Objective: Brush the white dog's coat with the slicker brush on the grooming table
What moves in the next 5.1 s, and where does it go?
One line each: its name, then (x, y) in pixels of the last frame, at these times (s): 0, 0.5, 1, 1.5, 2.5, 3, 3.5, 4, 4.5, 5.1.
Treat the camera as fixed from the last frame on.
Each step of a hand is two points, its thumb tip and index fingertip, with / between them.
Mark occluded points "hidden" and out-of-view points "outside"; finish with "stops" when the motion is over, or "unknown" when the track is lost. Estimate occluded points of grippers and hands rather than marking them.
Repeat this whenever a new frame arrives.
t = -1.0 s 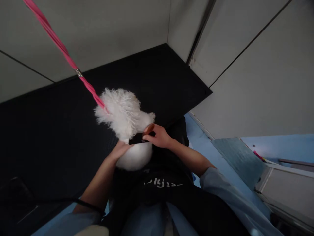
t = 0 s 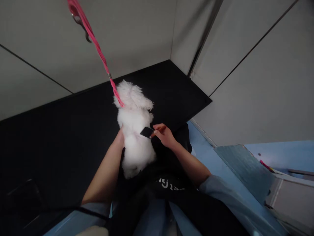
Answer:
slicker brush with wooden handle: (151, 133) (143, 122) (141, 122) (138, 104) (145, 130) (148, 137) (146, 124) (144, 127) (147, 119) (152, 120)
left hand: (126, 119)/(134, 125) (144, 138)/(140, 132) (145, 140)/(139, 133) (147, 142)/(140, 137) (147, 143)/(140, 138) (134, 137)/(137, 142) unknown
right hand: (149, 134)/(152, 134) (143, 114)/(144, 112) (139, 114)/(140, 112) (138, 111)/(139, 110) (142, 119)/(144, 117) (145, 124)/(148, 124) (143, 124)/(147, 123) (141, 125)/(144, 124) (145, 121)/(148, 122) (148, 120)/(152, 121)

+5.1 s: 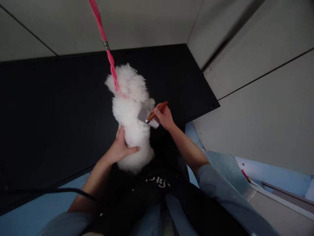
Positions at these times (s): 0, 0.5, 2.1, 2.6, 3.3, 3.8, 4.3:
slicker brush with wooden handle: (152, 116) (148, 130) (149, 127) (150, 132) (141, 156) (158, 127) (150, 143)
left hand: (140, 146)/(129, 124) (128, 131)/(124, 124) (134, 150)/(132, 148) (138, 159)/(132, 143) (134, 152)/(131, 147) (137, 138)/(134, 144) (136, 151)/(135, 149)
right hand: (147, 116)/(151, 116) (144, 126)/(148, 125) (147, 128)/(149, 129) (144, 134)/(148, 134) (139, 151)/(145, 147) (151, 130)/(153, 130) (145, 138)/(150, 136)

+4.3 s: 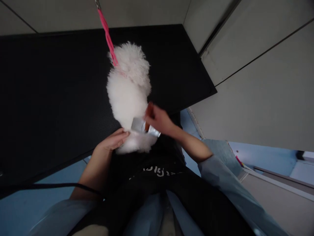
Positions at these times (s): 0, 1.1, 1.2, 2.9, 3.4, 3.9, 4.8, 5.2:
slicker brush with wooden handle: (147, 124) (142, 138) (149, 125) (149, 121) (151, 120) (150, 117) (149, 119) (149, 109)
left hand: (133, 134)/(132, 133) (139, 143)/(134, 138) (139, 143)/(134, 138) unknown
right hand: (141, 118)/(147, 117) (141, 128)/(146, 126) (144, 122)/(148, 121) (147, 117)/(150, 115) (152, 108)/(154, 107) (151, 105)/(154, 105) (146, 112)/(149, 111) (146, 111)/(149, 109)

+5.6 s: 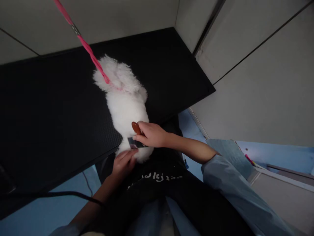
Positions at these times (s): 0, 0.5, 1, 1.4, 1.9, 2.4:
slicker brush with wooden handle: (138, 137) (135, 128) (138, 113) (136, 133) (136, 136) (138, 116)
right hand: (135, 127)/(139, 124) (134, 127)/(138, 124) (133, 125)/(137, 122) (132, 132)/(137, 129) (133, 127)/(139, 124) (135, 121)/(138, 119)

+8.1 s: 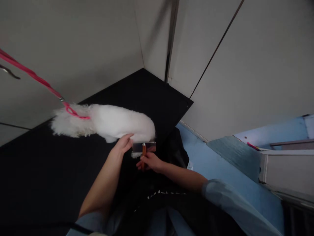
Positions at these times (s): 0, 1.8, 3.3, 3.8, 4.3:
slicker brush with wooden handle: (144, 151) (140, 160) (138, 139) (133, 146) (136, 131)
fluffy white dog: (111, 123) (107, 124) (106, 127) (106, 127) hidden
left hand: (135, 133)/(137, 132) (131, 129)/(135, 134) (134, 150)/(130, 143) (133, 154)/(130, 146) unknown
right hand: (134, 153)/(138, 156) (135, 160)/(136, 162) (136, 132)/(139, 131) (135, 134)/(137, 131) (138, 123)/(140, 121)

